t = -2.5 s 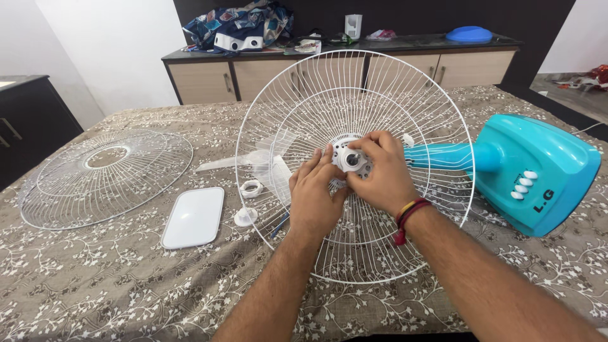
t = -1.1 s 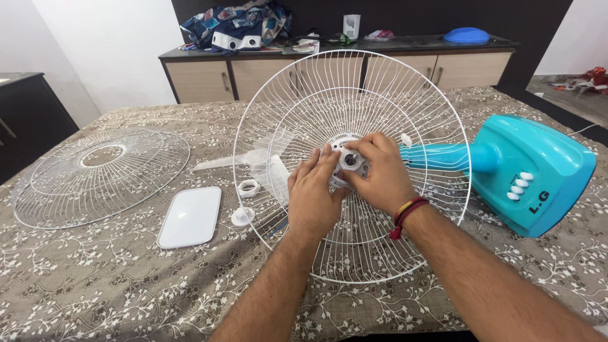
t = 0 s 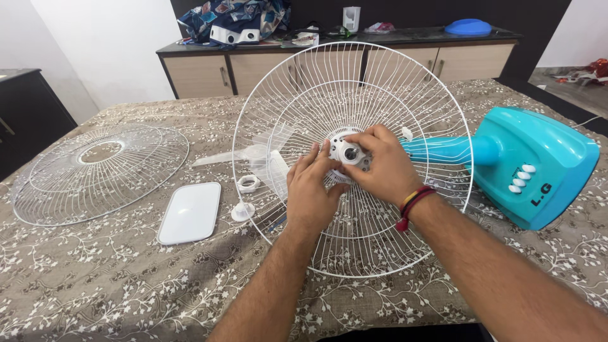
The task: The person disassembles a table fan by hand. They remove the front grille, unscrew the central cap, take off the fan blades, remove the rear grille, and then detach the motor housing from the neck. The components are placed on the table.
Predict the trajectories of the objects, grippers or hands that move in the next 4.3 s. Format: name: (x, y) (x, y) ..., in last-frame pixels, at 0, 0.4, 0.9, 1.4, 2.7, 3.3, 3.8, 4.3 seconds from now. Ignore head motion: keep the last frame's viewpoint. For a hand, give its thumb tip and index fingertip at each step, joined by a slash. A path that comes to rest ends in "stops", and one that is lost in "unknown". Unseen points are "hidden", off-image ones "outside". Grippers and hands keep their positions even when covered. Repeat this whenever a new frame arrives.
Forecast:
left hand: (347, 189)/(339, 168) (347, 189)/(328, 142) (347, 188)/(328, 147) (345, 189)/(325, 144) (347, 191)/(328, 144) (345, 191)/(334, 149) stops
right hand: (343, 168)/(347, 141) (348, 171)/(340, 147) (362, 166)/(346, 139) (341, 169)/(347, 142) (347, 168)/(345, 146) (358, 168)/(354, 129) (361, 165)/(347, 142) (367, 163)/(353, 139)

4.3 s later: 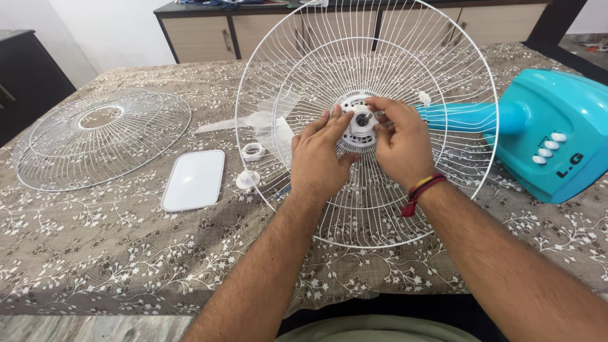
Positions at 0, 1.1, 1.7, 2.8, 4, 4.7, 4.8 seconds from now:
left hand: (356, 160)/(349, 113) (355, 159)/(333, 104) (353, 161)/(332, 108) stops
right hand: (381, 128)/(366, 100) (363, 137)/(350, 116) (349, 128)/(370, 114) (347, 130)/(361, 114) (354, 141)/(347, 121) (347, 133)/(363, 114) (351, 140)/(356, 115)

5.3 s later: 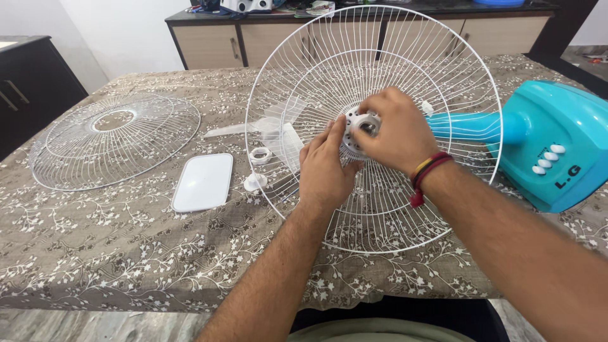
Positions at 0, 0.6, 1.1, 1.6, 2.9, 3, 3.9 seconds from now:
white plastic grille lock nut: (367, 126) (366, 132) (367, 132) (356, 151) (363, 147) stops
white wire rear grille with perforated hub: (370, 128) (370, 130) (371, 131) (368, 144) stops
left hand: (359, 167)/(338, 117) (360, 165)/(339, 117) (359, 164)/(340, 118) (355, 172)/(342, 129) (375, 162)/(363, 130) stops
right hand: (359, 133)/(366, 116) (357, 147)/(357, 139) (363, 147)/(356, 120) (359, 158)/(350, 147) (491, 141)/(497, 116) (481, 145)/(485, 133) (502, 121)/(439, 131)

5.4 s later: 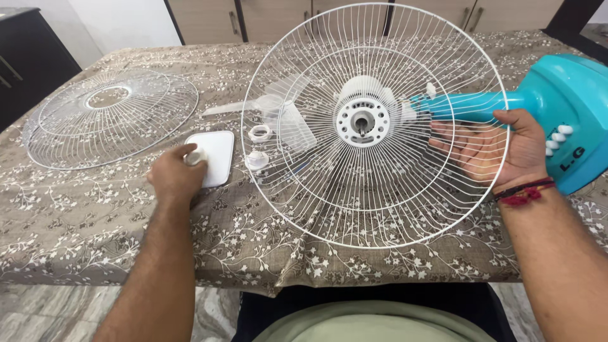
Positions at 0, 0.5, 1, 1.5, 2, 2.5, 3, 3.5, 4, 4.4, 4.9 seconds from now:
white wire rear grille with perforated hub: (363, 123) (362, 124) (360, 123) (332, 112) (255, 83) (145, 106) (157, 98) stops
turquoise fan body with white motor: (515, 105) (515, 105) (511, 105) (511, 105) (507, 111) (501, 107) (501, 109) (503, 105) (503, 105) (509, 106) (507, 116)
left hand: (206, 168)/(194, 152) (262, 141)/(257, 135) (252, 148)/(261, 131) (228, 150)/(233, 135) (163, 146)/(173, 139) (135, 148)/(122, 158) (152, 139)/(144, 157) (176, 133)/(157, 133) (325, 144)/(328, 136) (341, 173)/(340, 163) (308, 138)/(309, 142)
right hand: (499, 109)/(449, 110) (495, 110)/(451, 107) (482, 87)/(443, 101) (478, 88)/(438, 102) (491, 96)/(439, 114) (483, 98)/(431, 117) (480, 101)/(428, 124) (450, 100)/(437, 119) (427, 127)/(413, 79) (433, 124)/(432, 91) (426, 135)/(429, 110)

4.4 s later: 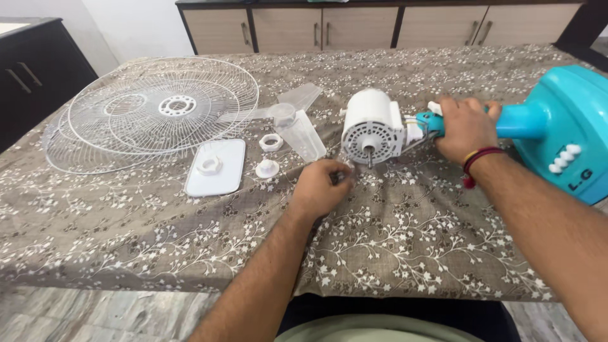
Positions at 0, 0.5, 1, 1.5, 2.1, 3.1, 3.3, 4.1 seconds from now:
turquoise fan body with white motor: (519, 121) (516, 130) stops
left hand: (349, 183)/(348, 173) (317, 147)/(318, 151) (342, 164)/(337, 148) (343, 163)/(331, 148) (349, 177)/(334, 144) (248, 164)/(247, 162) (297, 182)/(296, 179) (341, 167)/(343, 164)
right hand: (441, 136)/(441, 104) (434, 147)/(437, 122) (431, 158)/(426, 128) (429, 159)/(428, 119) (405, 157)/(407, 136) (380, 170)/(398, 155) (385, 170)/(400, 154) (380, 176)/(384, 162)

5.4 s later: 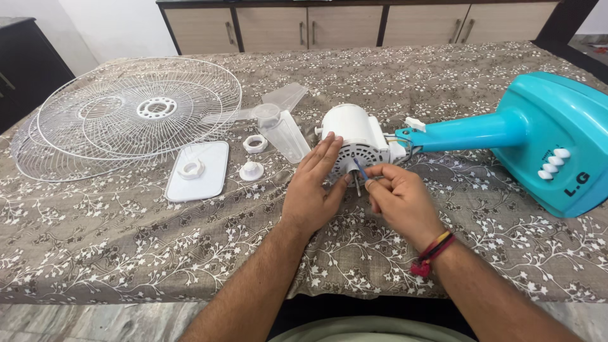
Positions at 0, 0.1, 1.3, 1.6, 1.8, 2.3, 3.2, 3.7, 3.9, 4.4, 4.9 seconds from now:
left hand: (346, 176)/(338, 136) (346, 177)/(338, 136) (338, 183)/(338, 137) (338, 181)/(338, 135) (341, 178)/(338, 135) (353, 171)/(348, 173) (358, 161)/(350, 175) (351, 164)/(350, 171) (354, 160)/(354, 168) (363, 166)/(355, 177) (360, 162)/(356, 176)
right hand: (368, 183)/(361, 178) (367, 181)/(360, 178) (362, 170)/(365, 171) (373, 171)/(370, 173) (371, 175)/(369, 174) (360, 173)/(365, 174) (359, 171)/(363, 174) (366, 182)/(367, 195) (360, 192)/(367, 202) (362, 191)/(370, 206) (365, 189)/(367, 204)

